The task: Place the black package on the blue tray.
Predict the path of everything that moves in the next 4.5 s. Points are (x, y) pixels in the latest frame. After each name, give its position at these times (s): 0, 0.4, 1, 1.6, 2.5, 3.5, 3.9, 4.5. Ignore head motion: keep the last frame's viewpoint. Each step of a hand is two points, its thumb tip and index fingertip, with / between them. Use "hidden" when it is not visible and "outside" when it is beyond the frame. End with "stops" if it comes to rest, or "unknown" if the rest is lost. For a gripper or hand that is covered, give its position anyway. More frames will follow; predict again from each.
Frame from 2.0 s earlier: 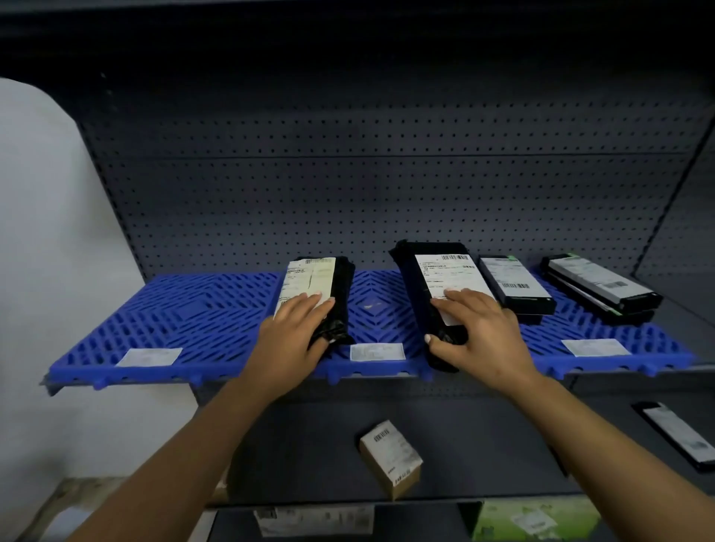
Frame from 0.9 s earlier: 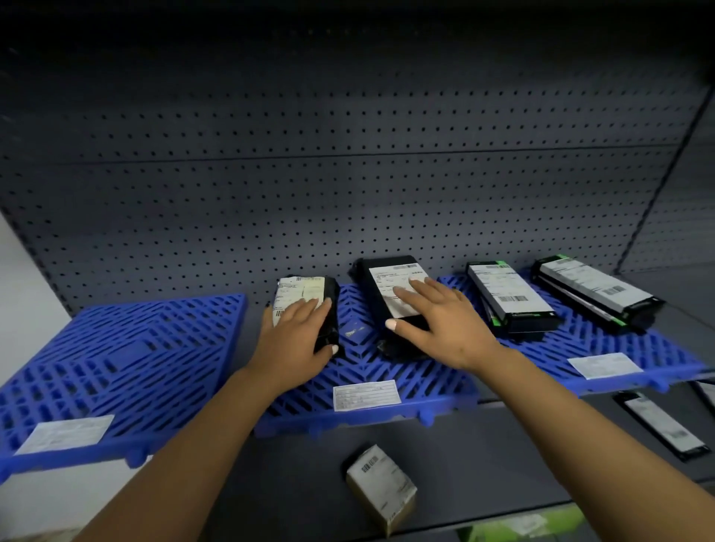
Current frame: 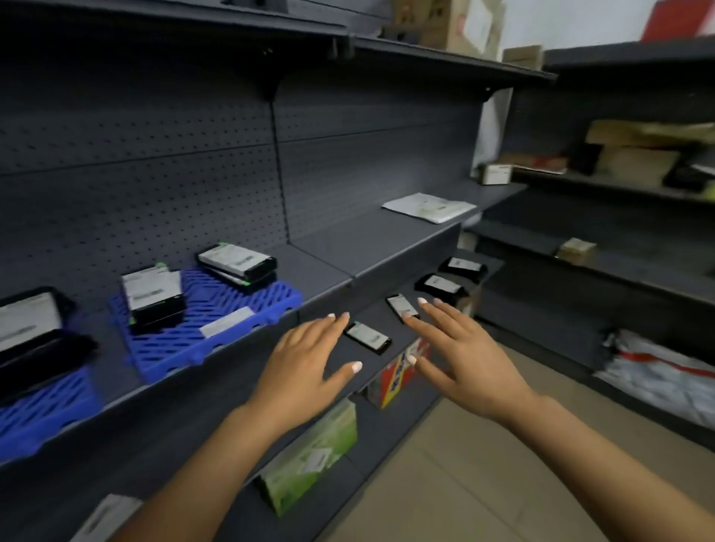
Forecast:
slim black box with green corner: (366, 336) (366, 336) (366, 336) (366, 336) (367, 332) (389, 320) (401, 323) (378, 338)
slim black box with green corner: (402, 307) (402, 307) (402, 307) (402, 307) (401, 307) (426, 289) (439, 283) (445, 262)
left hand: (359, 362)/(348, 310) (432, 319)/(424, 289) (444, 291)/(431, 276) (441, 280)/(415, 276) (398, 332)/(385, 321) (426, 318)/(413, 317) (451, 321)/(430, 313) (472, 348)/(436, 329)
right hand: (409, 353)/(406, 320) (471, 322)/(468, 295) (476, 282)/(471, 274) (468, 275)/(456, 271) (411, 324)/(402, 311) (448, 298)/(440, 300) (473, 294)/(459, 295) (495, 291)/(470, 290)

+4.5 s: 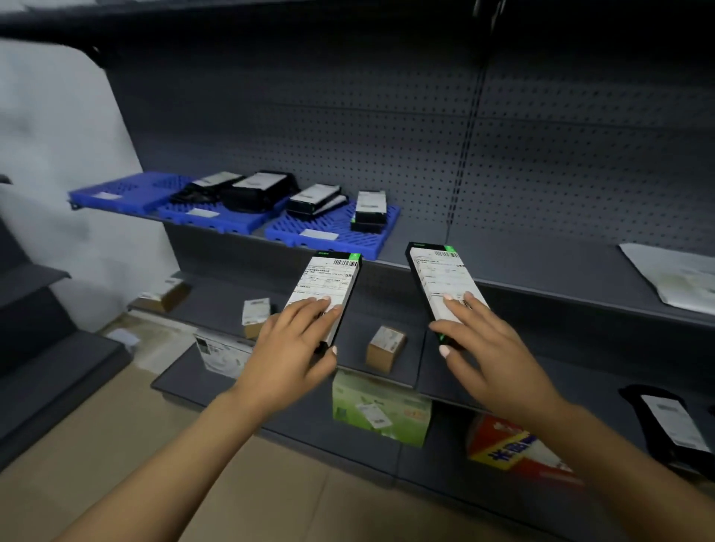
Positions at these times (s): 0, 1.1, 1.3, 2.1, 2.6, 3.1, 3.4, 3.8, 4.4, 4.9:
slim black box with green corner: (324, 293) (299, 187) (304, 184) (313, 190) stops
slim black box with green corner: (446, 286) (377, 178) (374, 177) (364, 187) stops
left hand: (333, 348)/(336, 311) (304, 200)/(306, 184) (307, 195)/(310, 183) (312, 199)/(318, 193) (342, 166)/(354, 142) (472, 125)/(502, 77) (600, 98)/(639, 25) (627, 20)/outside outside outside
right hand: (445, 348)/(431, 328) (371, 203)/(364, 197) (364, 196)/(361, 190) (354, 209)/(352, 201) (367, 180)/(371, 159) (526, 149)/(541, 111) (692, 125)/(713, 70) outside outside outside

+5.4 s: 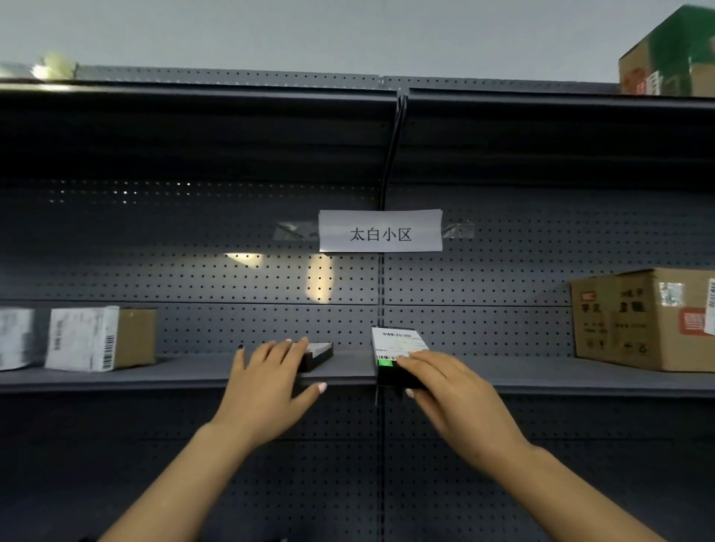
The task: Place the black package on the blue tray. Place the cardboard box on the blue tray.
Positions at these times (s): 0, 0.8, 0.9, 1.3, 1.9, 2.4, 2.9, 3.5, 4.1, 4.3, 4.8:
slim black box with green corner: (307, 355) (231, 458) (197, 516) outside outside outside outside outside outside stops
slim black box with green corner: (401, 354) (379, 477) (366, 531) outside outside outside outside outside outside stops
left hand: (326, 377)/(307, 331) outside/(205, 516) outside outside outside outside outside outside outside outside outside
right hand: (413, 400)/(402, 364) outside outside outside outside outside outside outside outside outside outside

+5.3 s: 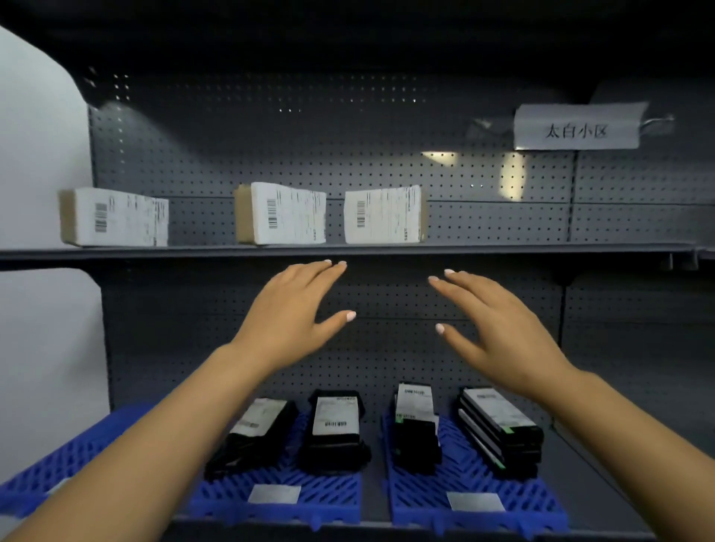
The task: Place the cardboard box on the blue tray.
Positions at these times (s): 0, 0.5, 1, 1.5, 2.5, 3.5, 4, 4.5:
small cardboard box with white label: (281, 215) (281, 215) (281, 215) (281, 215) (284, 197) (106, 415) (10, 456) (6, 440)
small cardboard box with white label: (384, 215) (384, 215) (384, 215) (377, 219) (376, 199) (289, 387) (180, 431) (141, 429)
left hand: (353, 311)/(344, 257) (367, 238)/(357, 195) (352, 212)/(345, 181) (324, 234)/(318, 198) (283, 215)/(270, 162) (92, 462)/(48, 391) outside outside
right hand: (440, 328)/(434, 279) (430, 235)/(433, 187) (391, 215)/(414, 158) (389, 214)/(391, 179) (387, 208)/(395, 165) (314, 420)/(314, 369) (185, 459)/(189, 413) (132, 449)/(144, 407)

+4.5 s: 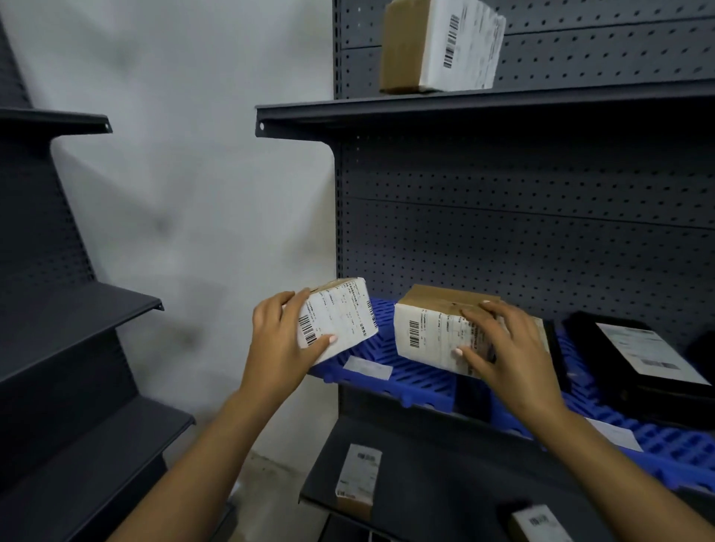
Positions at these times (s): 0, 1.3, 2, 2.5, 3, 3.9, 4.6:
small cardboard box with white label: (334, 318) (355, 297) (371, 296) (371, 291) (367, 283) stops
small cardboard box with white label: (447, 330) (420, 321) (428, 311) (424, 306) (433, 306) stops
left hand: (334, 336)/(303, 285) (360, 314)/(353, 293) (379, 315)/(368, 295) (386, 304)/(375, 295) (379, 278)/(377, 241) (426, 78)/outside (423, 100)/outside
right hand: (461, 353)/(469, 310) (425, 321)/(439, 301) (418, 307)/(435, 289) (412, 296)/(434, 289) (395, 274)/(415, 243) (507, 90)/(525, 13) (460, 99)/(482, 24)

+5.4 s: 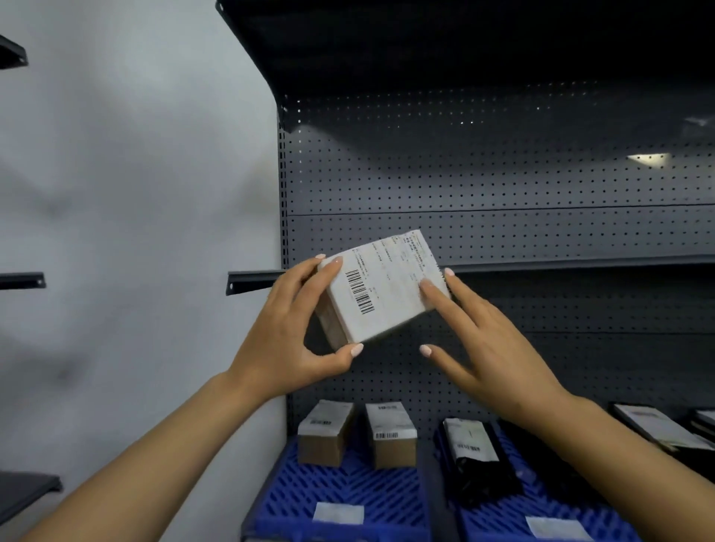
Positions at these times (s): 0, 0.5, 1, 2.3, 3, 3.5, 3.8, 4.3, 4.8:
small cardboard box with white label: (378, 288) (349, 435) (328, 410) (316, 391) hidden hidden hidden hidden hidden
left hand: (356, 344)/(338, 260) (346, 495)/(318, 411) (325, 443)/(303, 396) (372, 415)/(370, 382) outside outside outside unknown
right hand: (421, 346)/(425, 280) (393, 486)/(386, 421) (349, 450)/(350, 406) (397, 442)/(400, 395) outside unknown

